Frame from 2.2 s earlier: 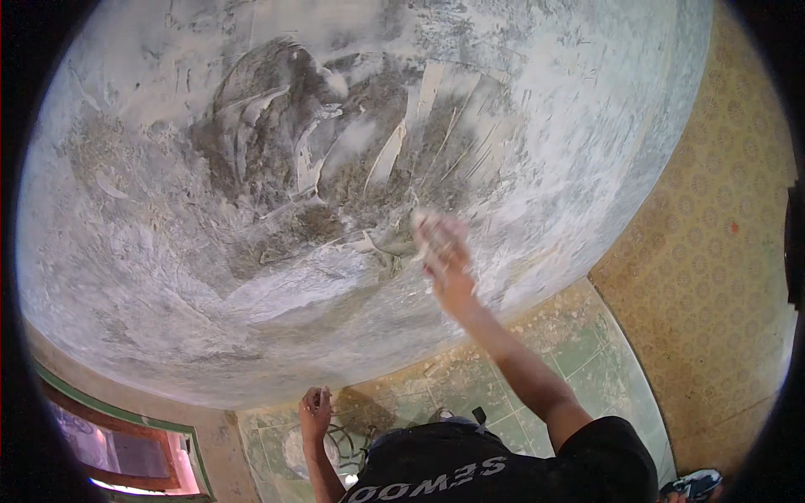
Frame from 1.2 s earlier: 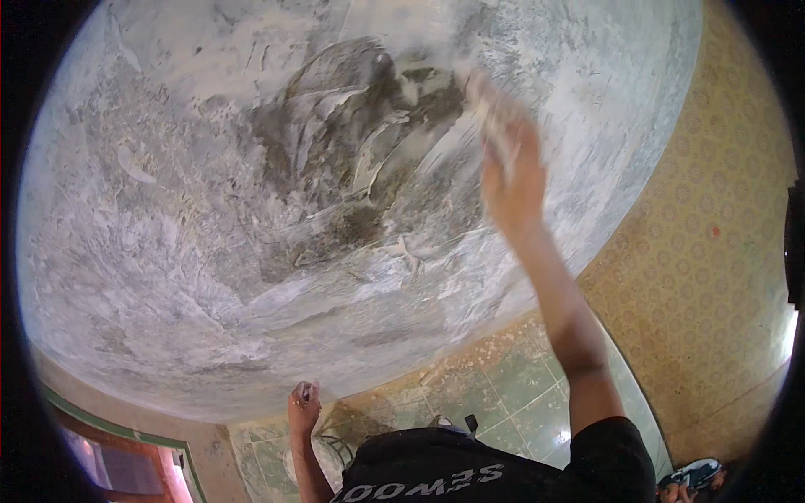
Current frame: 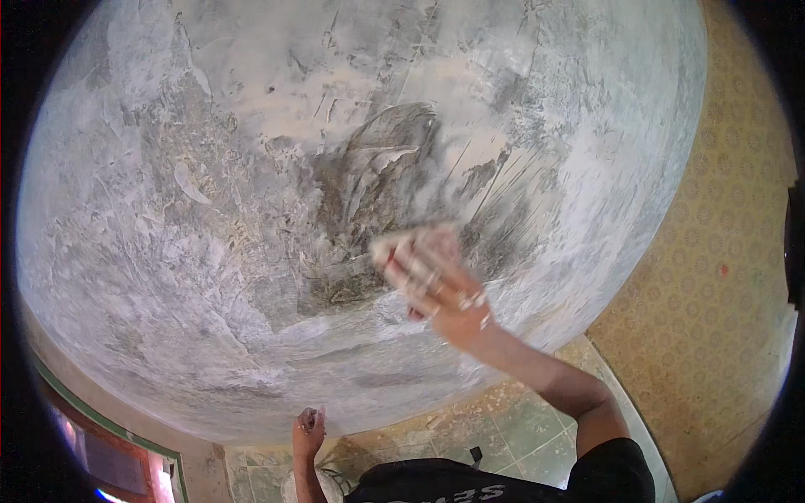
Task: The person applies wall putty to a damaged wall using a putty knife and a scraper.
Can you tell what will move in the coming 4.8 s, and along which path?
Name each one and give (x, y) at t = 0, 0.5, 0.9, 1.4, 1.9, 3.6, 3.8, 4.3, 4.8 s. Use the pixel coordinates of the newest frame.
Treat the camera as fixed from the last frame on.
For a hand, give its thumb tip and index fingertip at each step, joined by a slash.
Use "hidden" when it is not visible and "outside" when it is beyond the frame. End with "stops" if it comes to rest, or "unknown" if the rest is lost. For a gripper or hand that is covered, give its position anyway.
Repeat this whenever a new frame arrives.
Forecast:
red plastic putty scraper: (413, 255) (406, 267) (514, 123) (488, 273) (461, 322) (303, 385) (311, 377) (375, 362) (391, 311)
left hand: (321, 412)/(320, 420) (320, 415)/(320, 425) (318, 409)/(317, 418) (345, 408)/(343, 419) (369, 411)/(368, 420) (299, 404)/(303, 403) (304, 396)/(308, 400) (363, 362)/(371, 374) (374, 309)/(383, 316)
right hand: (408, 284)/(388, 264) (406, 296)/(381, 274) (517, 166)/(512, 121) (485, 295)/(489, 275) (471, 330)/(476, 316) (460, 276)/(484, 259) (395, 372)/(395, 373) (399, 368)/(393, 381) (411, 304)/(397, 314)

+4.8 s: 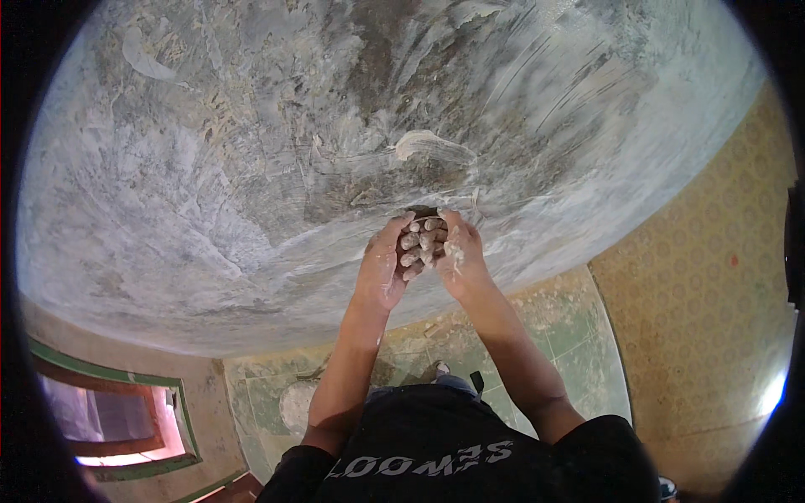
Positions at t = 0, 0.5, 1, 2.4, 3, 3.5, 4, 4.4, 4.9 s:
red plastic putty scraper: (424, 216) (419, 213) (440, 282) (511, 185) (508, 207) (504, 218) (492, 232) (658, 81) (645, 87)
left hand: (404, 213)/(415, 222) (383, 227)/(395, 232) (437, 334)/(443, 336) (343, 306)/(350, 309) (368, 300)/(375, 302) (392, 295)/(397, 299) (396, 296)/(401, 299) (384, 295)/(389, 300) (354, 301)/(362, 305)
right hand: (448, 210)/(429, 219) (464, 222)/(435, 223) (457, 312)/(451, 295) (529, 218)/(523, 177) (522, 219)/(532, 180) (515, 231)/(524, 197) (500, 256)/(515, 220) (638, 132)/(651, 104) (621, 139)/(627, 93)

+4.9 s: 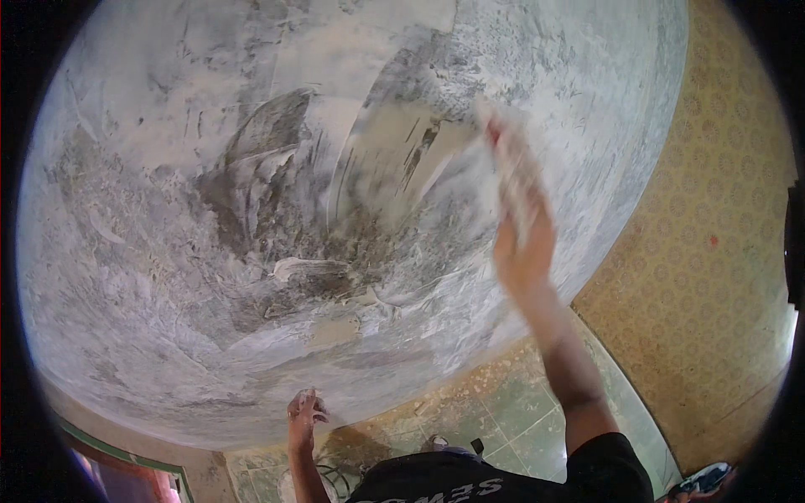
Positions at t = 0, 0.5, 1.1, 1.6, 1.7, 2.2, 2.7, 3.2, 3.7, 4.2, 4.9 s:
red plastic putty scraper: (501, 141) (405, 248) (377, 289) (335, 320) (343, 304) (338, 324) (373, 347) (340, 322) (305, 265) (297, 180) (319, 173)
left hand: (310, 392)/(320, 395) (290, 398)/(298, 403) (288, 405)/(295, 410) (274, 405)/(282, 405) (270, 406)/(278, 406) (255, 411)/(262, 414) (243, 424)/(252, 426) (240, 423)/(249, 425) (246, 422)/(252, 428) (256, 415)/(263, 421) (252, 413)/(261, 420)
right hand: (490, 206)/(479, 158) (421, 288)/(394, 265) (381, 325)/(358, 299) (348, 332)/(319, 314) (347, 323)/(321, 302) (346, 343)/(326, 322) (375, 351)/(380, 340) (352, 347)/(361, 320) (324, 300)/(290, 268) (326, 229)/(288, 186) (350, 239)/(309, 194)

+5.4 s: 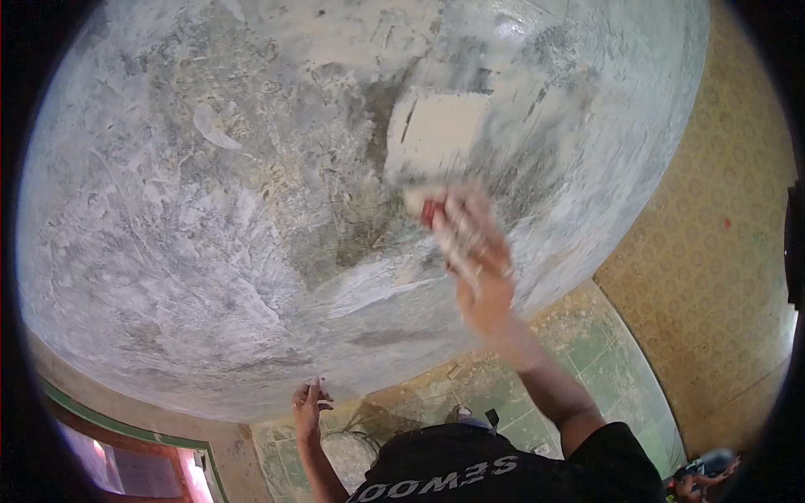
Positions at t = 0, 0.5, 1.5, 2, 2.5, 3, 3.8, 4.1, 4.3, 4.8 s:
red plastic putty scraper: (441, 209) (428, 250) (445, 264) (453, 240) (429, 288) (441, 318) (412, 236) (415, 310) (414, 255) (410, 282)
left hand: (317, 378)/(323, 386) (327, 374)/(335, 373) (329, 390)/(337, 391) (359, 363)/(366, 364) (444, 326)/(445, 330) (447, 322)/(456, 323) (392, 247)/(401, 242) (409, 303)/(412, 304) (402, 248)/(415, 253) (407, 269)/(417, 276)
right hand: (451, 249)/(435, 220) (433, 282)/(415, 261) (450, 260)/(458, 251) (480, 285)/(478, 258) (452, 316)/(446, 304) (472, 319)/(461, 334) (530, 287)/(516, 291) (528, 289)/(515, 291) (526, 297)/(513, 298) (520, 291)/(507, 294)

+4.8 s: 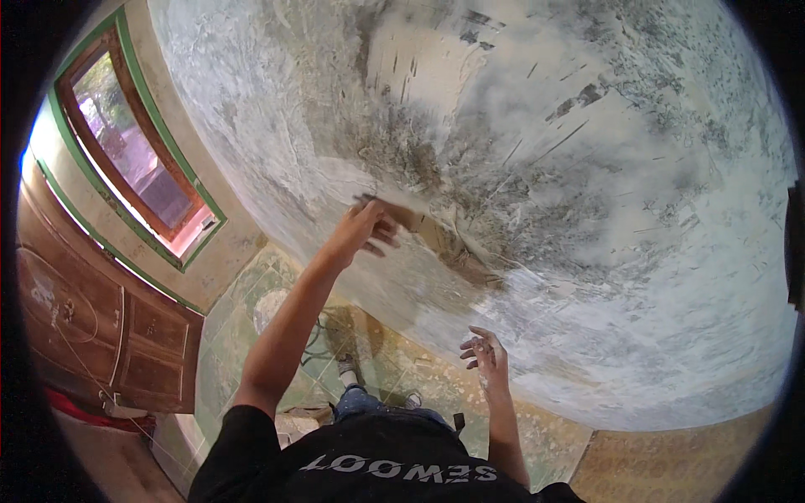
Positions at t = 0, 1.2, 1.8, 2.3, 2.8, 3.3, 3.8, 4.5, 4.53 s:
red plastic putty scraper: (377, 211) (377, 275) (331, 226) (334, 221) outside outside (415, 134) (445, 59) (448, 41)
left hand: (380, 197)/(393, 217) (375, 283)/(376, 277) (317, 223)/(318, 214) (294, 207)/(299, 191) (289, 210)/(291, 208) (266, 201)/(269, 202) (265, 199)/(268, 201) (271, 210)/(273, 215) (273, 209)/(275, 214)
right hand: (479, 340)/(473, 331) (391, 289)/(393, 268) (347, 252)/(349, 237) (340, 241)/(344, 219) (390, 20)/outside (427, 35)/outside (406, 169)/(395, 132) (411, 135)/(399, 89) (423, 118)/(414, 68)

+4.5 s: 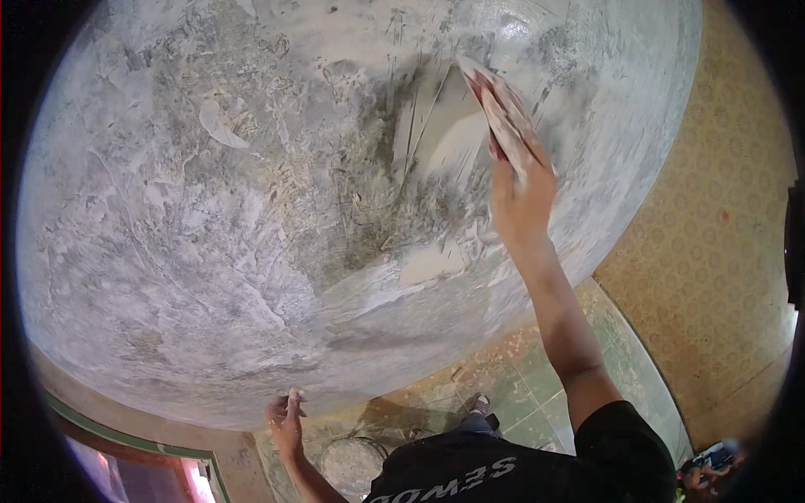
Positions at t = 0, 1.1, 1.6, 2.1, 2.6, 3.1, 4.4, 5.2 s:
red plastic putty scraper: (485, 98) (403, 306) (553, 97) (570, 129) (557, 165) (486, 245) (481, 134) (533, 194)
left hand: (293, 393)/(295, 395) (317, 389)/(321, 392) (339, 376)/(342, 382) (371, 365)/(377, 370) (382, 360)/(385, 365) (393, 353)/(393, 358) (380, 353)/(379, 356) (410, 338)/(408, 338)
right hand: (481, 167)/(473, 129) (412, 324)/(399, 307) (554, 143)/(551, 107) (571, 166)/(570, 138) (564, 199)/(558, 178) (493, 267)/(478, 251) (478, 176)/(467, 148) (556, 212)/(550, 193)

